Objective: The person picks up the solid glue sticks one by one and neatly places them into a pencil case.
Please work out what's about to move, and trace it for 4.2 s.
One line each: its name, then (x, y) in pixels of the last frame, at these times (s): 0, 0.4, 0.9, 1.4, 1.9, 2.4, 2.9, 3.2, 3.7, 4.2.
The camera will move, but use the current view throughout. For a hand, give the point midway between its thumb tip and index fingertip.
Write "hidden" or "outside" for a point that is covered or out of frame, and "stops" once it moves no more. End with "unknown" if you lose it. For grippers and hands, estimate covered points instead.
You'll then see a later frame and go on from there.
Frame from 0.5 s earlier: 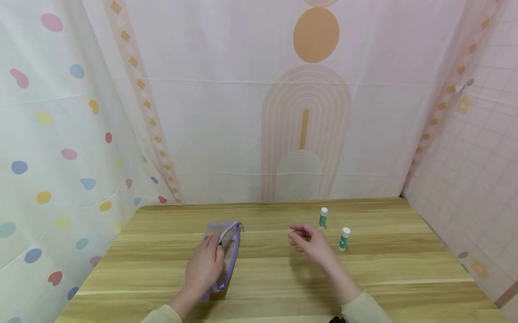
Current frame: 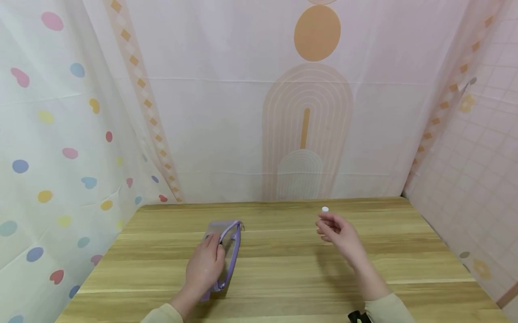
right hand: (306, 219) (325, 218) (340, 220) (341, 227) (334, 231) (332, 233) (332, 232) (333, 231) (333, 231) (326, 230)

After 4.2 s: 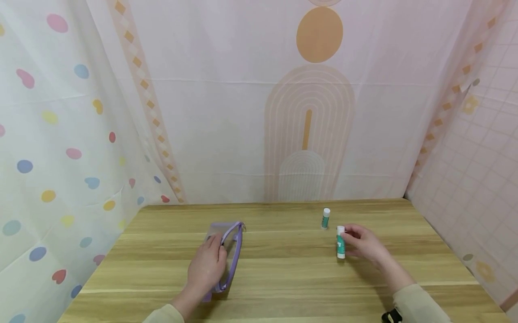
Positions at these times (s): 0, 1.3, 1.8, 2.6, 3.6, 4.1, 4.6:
green and white glue stick: (341, 242) (294, 244) (282, 246) (260, 248) (238, 251) (233, 254) (231, 253)
right hand: (327, 232) (281, 231) (270, 233) (248, 236) (226, 241) (222, 244) (222, 243)

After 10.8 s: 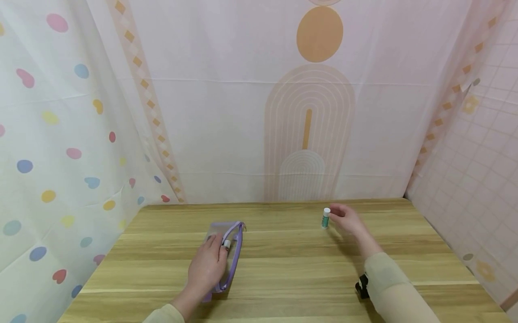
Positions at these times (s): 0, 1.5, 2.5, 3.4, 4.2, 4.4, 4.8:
green and white glue stick: (325, 218) (325, 221) (300, 225) (269, 237) (246, 247) (242, 247) (236, 251)
right hand: (316, 210) (311, 211) (287, 215) (257, 226) (234, 235) (229, 236) (224, 239)

